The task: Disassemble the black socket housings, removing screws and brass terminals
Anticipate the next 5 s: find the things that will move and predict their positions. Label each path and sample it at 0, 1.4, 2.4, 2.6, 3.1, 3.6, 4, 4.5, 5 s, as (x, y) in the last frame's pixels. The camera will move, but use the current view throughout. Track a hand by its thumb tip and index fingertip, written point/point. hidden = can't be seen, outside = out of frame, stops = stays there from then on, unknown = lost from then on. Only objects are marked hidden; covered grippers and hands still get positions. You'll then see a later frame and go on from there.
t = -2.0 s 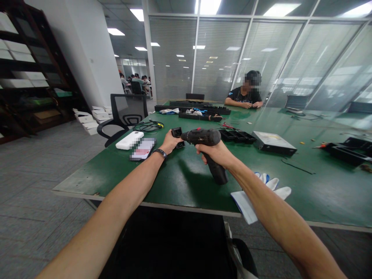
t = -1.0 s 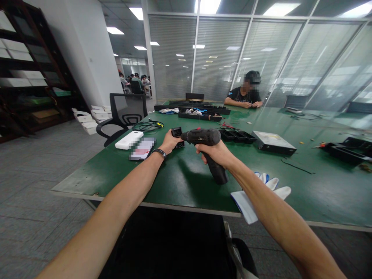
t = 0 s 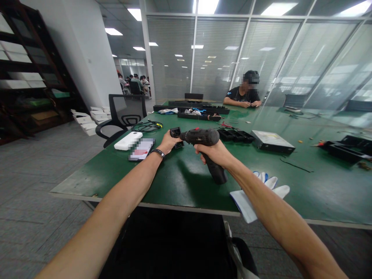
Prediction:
right hand: (195, 148)/(198, 150) (195, 148)/(197, 149) (194, 148)/(193, 144) (194, 149)/(194, 146) (195, 148)/(194, 146) (195, 148)/(196, 148) stops

